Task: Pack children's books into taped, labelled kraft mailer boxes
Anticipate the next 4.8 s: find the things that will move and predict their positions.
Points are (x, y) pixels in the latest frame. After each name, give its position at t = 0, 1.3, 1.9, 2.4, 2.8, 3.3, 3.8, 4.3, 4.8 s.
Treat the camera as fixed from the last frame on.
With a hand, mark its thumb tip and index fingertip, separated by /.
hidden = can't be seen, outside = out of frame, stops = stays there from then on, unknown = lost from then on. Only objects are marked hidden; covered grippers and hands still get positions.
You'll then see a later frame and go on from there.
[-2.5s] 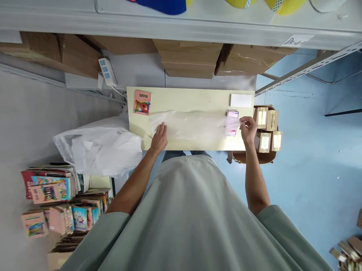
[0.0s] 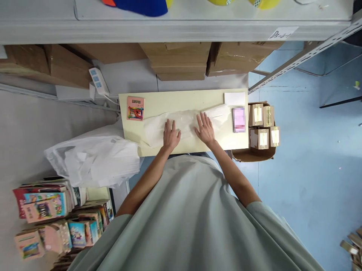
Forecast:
small pink children's book: (135, 108) (135, 108) (135, 109) (140, 111) (122, 107) (188, 128) (205, 128) stops
left hand: (180, 131)/(173, 121) (169, 131)/(163, 120) (132, 122)/(136, 117) (135, 116)/(131, 113) (114, 111)/(112, 114) (182, 131)/(180, 132) (200, 131)/(199, 132) (198, 131)/(197, 132) (197, 132)/(196, 132)
right hand: (196, 127)/(198, 115) (184, 132)/(188, 120) (169, 137)/(174, 123) (145, 133)/(148, 122) (141, 128)/(144, 121) (193, 131)/(193, 132) (213, 132)/(212, 133) (223, 127)/(223, 130) (218, 125)/(218, 127)

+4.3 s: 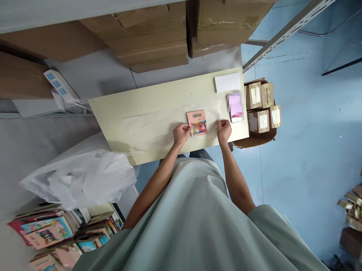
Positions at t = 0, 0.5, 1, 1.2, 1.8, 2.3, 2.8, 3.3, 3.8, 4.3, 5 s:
white foam wrapping sheet: (174, 126) (173, 127) (166, 128) (166, 128) (165, 127) (159, 126) (158, 127) (159, 128) (165, 125) (173, 124) (169, 127)
small pink children's book: (197, 123) (197, 122) (195, 119) (194, 117) (195, 123) (188, 120) (185, 125) (179, 126) (181, 124) (190, 122) (174, 125)
right hand: (219, 118)/(220, 121) (213, 118)/(214, 119) (192, 126)/(191, 125) (194, 128)/(191, 126) (196, 108)/(200, 111) (187, 111)/(185, 104) (186, 115)/(183, 114) (177, 112)/(176, 114) (189, 126)/(192, 122) (195, 123)/(197, 121) (169, 134)/(168, 132)

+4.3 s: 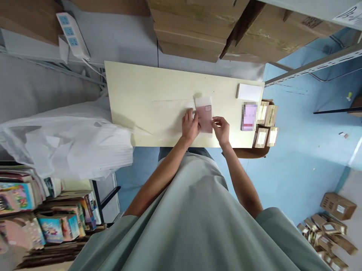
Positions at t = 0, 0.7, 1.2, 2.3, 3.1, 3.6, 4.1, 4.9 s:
white foam wrapping sheet: (189, 115) (181, 117) (186, 117) (194, 117) (195, 121) (172, 110) (125, 84) (130, 89)
small pink children's book: (204, 119) (186, 117) (189, 119) (195, 119) (195, 121) (172, 110) (125, 84) (130, 89)
left hand: (197, 123)/(199, 112) (178, 132)/(173, 117) (182, 127)/(181, 112) (189, 132)/(184, 112) (190, 129)/(185, 125) (165, 116)/(164, 116) (123, 95)/(122, 91) (109, 182)/(110, 170)
right hand: (211, 120)/(212, 120) (179, 125)/(177, 122) (197, 122)/(199, 119) (190, 130)/(189, 125) (203, 129)/(203, 125) (181, 118)/(181, 114) (136, 106)/(136, 99) (148, 152)/(132, 150)

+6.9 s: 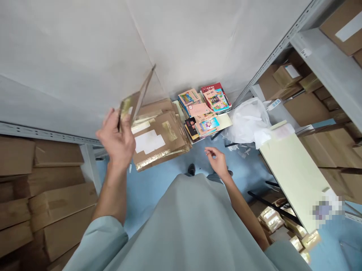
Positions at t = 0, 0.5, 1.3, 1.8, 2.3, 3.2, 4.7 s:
kraft mailer box with white labels: (135, 102) (295, 114) outside outside outside outside outside
left hand: (127, 115)/(128, 111) (235, 104)/(231, 105) (333, 149)/(319, 144) (330, 146)/(315, 143) (315, 148)/(313, 147) (324, 156)/(308, 150) (320, 161)/(327, 153)
right hand: (207, 151)/(203, 150) (247, 147)/(236, 143) (340, 190)/(332, 190) (345, 182)/(330, 184) (333, 179)/(335, 178) (346, 180)/(337, 174) (341, 179)/(349, 175)

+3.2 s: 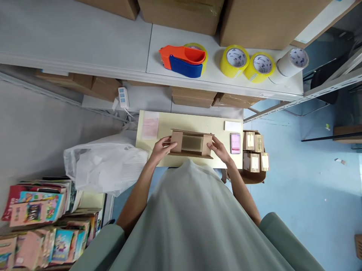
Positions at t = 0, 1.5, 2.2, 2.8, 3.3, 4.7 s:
left hand: (177, 143)/(173, 137) (180, 151)/(180, 130) (179, 141)/(176, 136) (178, 138)/(177, 134) stops
right hand: (208, 143)/(208, 131) (203, 150)/(210, 130) (208, 142)/(207, 141) stops

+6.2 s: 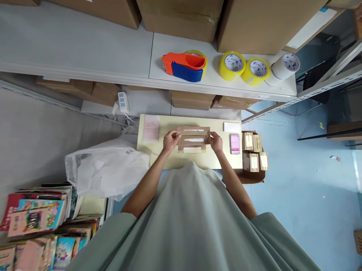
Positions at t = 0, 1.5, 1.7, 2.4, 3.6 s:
kraft mailer box with white labels: (193, 139) (196, 150) (195, 148) (195, 148) (188, 146)
orange and blue tape dispenser: (184, 66) (184, 66) (184, 66) (186, 66) (179, 149)
left hand: (180, 135)/(179, 133) (183, 146)/(184, 144) (186, 134)/(187, 133) (143, 104)/(149, 104) (151, 151)/(154, 149)
right hand: (207, 135)/(207, 135) (213, 148)/(210, 147) (218, 136)/(217, 131) (178, 75)/(190, 62) (173, 164)/(183, 154)

